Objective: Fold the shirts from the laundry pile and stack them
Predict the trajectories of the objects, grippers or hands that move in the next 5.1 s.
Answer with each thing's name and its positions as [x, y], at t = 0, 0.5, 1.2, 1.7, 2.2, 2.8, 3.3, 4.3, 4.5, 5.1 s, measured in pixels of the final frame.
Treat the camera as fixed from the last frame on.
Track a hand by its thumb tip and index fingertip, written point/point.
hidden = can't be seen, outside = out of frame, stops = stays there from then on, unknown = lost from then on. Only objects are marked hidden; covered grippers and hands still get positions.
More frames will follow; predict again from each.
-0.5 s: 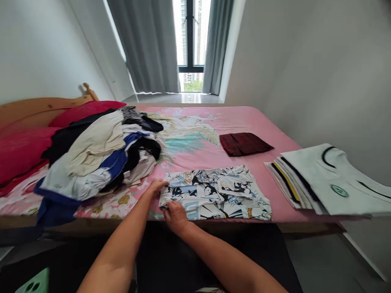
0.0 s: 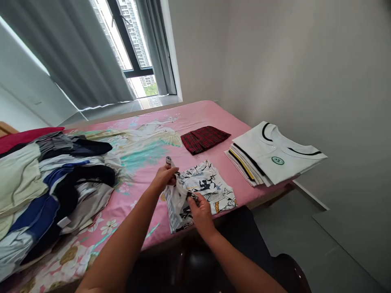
right hand: [188, 197]/[186, 196] [224, 192]/[222, 193] [211, 181]/[206, 177] [199, 175]/[200, 166] unknown

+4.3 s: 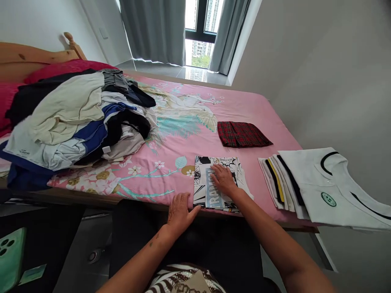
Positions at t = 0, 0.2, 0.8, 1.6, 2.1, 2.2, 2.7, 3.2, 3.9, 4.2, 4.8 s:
comic-print white shirt: [220, 185] [218, 185] [218, 186] [217, 187] [202, 157] [197, 138] [194, 158] [194, 179] [192, 178] [192, 179] [190, 179]
left hand: [198, 206]/[191, 194] [197, 208]/[193, 207] [199, 208]/[198, 215] [200, 204]/[199, 209] [180, 158]/[183, 160] [172, 135]/[176, 136] [171, 175]/[176, 172] [162, 202]/[169, 196] [187, 181]/[183, 167] [186, 174]/[182, 165] [183, 166]/[177, 155]
right hand: [213, 175]/[211, 167] [207, 164]/[203, 157] [201, 162]/[198, 161] [201, 162]/[200, 161] unknown

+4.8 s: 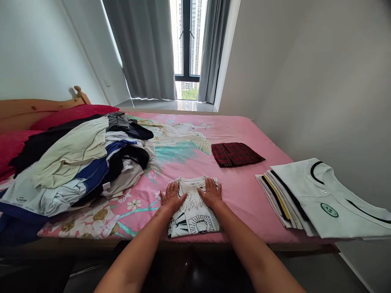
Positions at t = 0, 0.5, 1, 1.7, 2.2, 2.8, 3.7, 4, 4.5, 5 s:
left hand: [185, 193]/[178, 181] [188, 189]/[181, 180] [192, 199]/[186, 187] [175, 234]/[173, 219] [172, 238]/[172, 236] [175, 235]/[173, 237] [174, 236]/[174, 240] [174, 235]/[174, 239] [173, 236]/[174, 240] [184, 222]/[182, 206]
right hand: [200, 188]/[207, 178] [198, 187]/[205, 177] [194, 196]/[202, 183] [220, 221]/[224, 208] [229, 224]/[230, 224] [226, 219]/[228, 227] [226, 222]/[231, 234] [228, 223]/[231, 228] [206, 209]/[212, 196] [201, 201]/[207, 190]

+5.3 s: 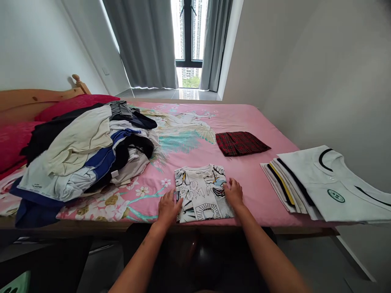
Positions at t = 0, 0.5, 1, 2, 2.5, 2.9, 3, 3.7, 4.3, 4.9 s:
comic-print white shirt: [203, 193] [201, 193] [203, 192] [204, 193] [202, 186] [198, 147] [196, 151] [195, 166] stops
left hand: [181, 198]/[175, 188] [186, 188]/[180, 177] [185, 195]/[178, 184] [181, 215]/[181, 215] [180, 193]/[183, 187] unknown
right hand: [224, 182]/[228, 177] [213, 179]/[218, 170] [226, 188]/[232, 179] [231, 208]/[233, 214] [226, 189]/[224, 185] [220, 151]/[219, 146] [218, 158]/[217, 154] [214, 172]/[213, 170] [206, 169]/[205, 164] [201, 158]/[204, 153]

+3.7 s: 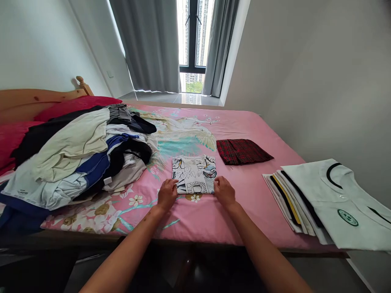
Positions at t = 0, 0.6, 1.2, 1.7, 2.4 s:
left hand: [177, 185]/[180, 180] [181, 184]/[177, 176] [181, 185]/[180, 177] [181, 186]/[180, 178] [173, 190]/[172, 182]
right hand: [214, 182]/[213, 180] [205, 179]/[205, 173] [201, 166]/[205, 160] [202, 166]/[208, 160] [216, 187]/[220, 193]

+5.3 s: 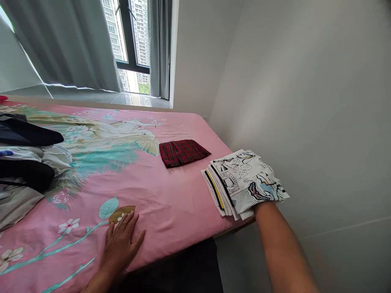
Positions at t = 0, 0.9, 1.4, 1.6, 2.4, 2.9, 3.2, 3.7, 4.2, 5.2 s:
comic-print white shirt: hidden hidden [245, 181] [249, 181] [248, 180] [250, 179] [237, 184] stops
left hand: [141, 232]/[138, 215] [142, 232]/[139, 214] [143, 230]/[140, 213] [142, 230]/[139, 214] [143, 230]/[139, 214] [141, 232]/[139, 216] [141, 245]/[137, 225] [82, 258]/[88, 241] outside outside

